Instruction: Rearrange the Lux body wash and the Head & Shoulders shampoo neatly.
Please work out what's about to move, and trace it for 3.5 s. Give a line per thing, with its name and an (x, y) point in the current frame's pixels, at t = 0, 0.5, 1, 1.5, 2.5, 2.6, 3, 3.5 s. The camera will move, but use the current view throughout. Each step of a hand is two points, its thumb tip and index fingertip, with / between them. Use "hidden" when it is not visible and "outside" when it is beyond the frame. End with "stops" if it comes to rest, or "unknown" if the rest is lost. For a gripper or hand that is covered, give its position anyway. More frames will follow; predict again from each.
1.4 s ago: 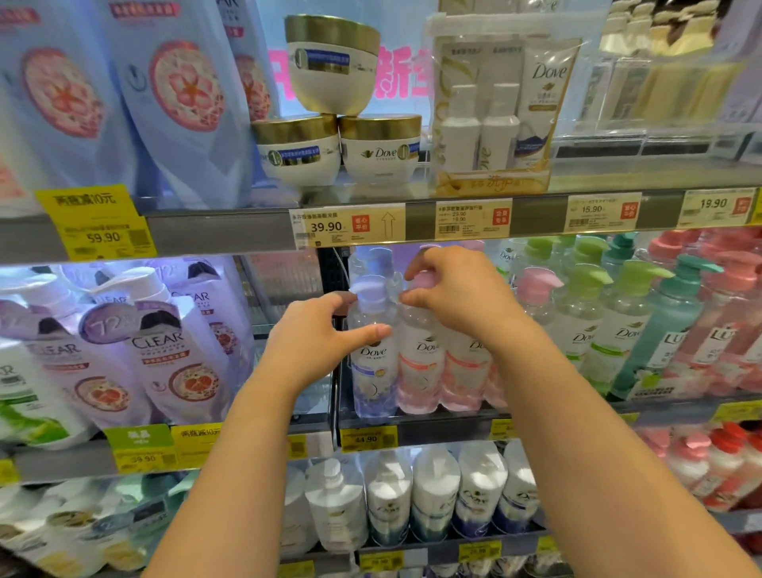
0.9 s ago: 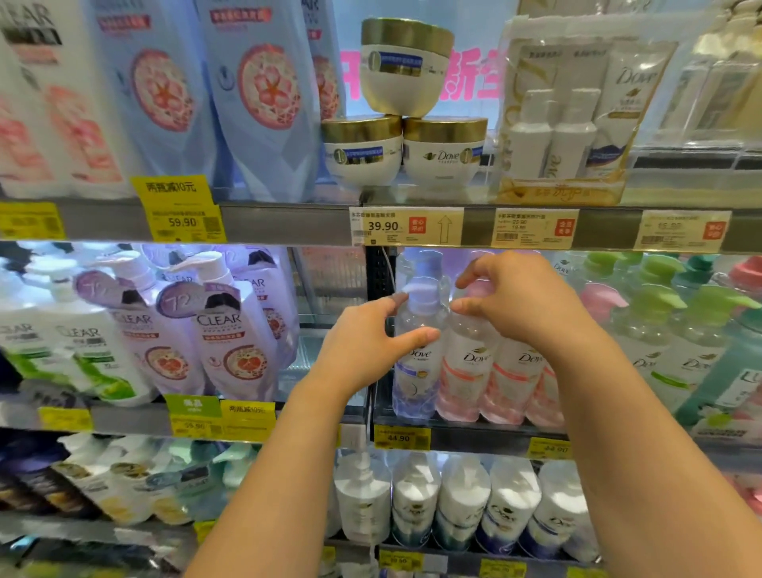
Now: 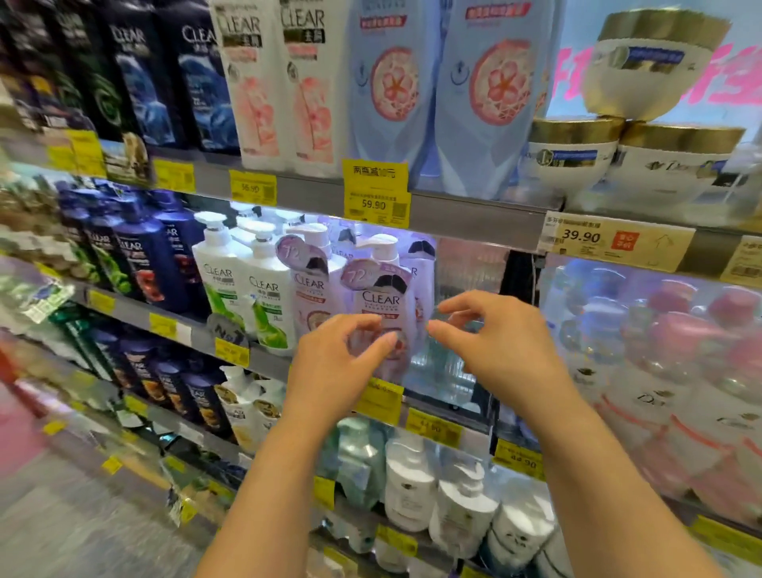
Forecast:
lavender Clear pump bottle: (386, 310) (377, 312) (366, 309) (363, 308) (385, 317) stops
left hand: (393, 334)/(384, 320) (294, 281)/(275, 254) (330, 283)/(316, 256) (324, 279)/(311, 269) (329, 289)/(282, 256) (331, 289)/(282, 254) (331, 286)/(287, 253) (322, 280)/(283, 250)
right hand: (427, 322)/(435, 311) (358, 302)/(394, 279) (353, 298)/(387, 278) (358, 296)/(383, 276) (411, 300)/(422, 279) (410, 302)/(420, 279) (412, 307)/(410, 281) (430, 295)/(430, 284)

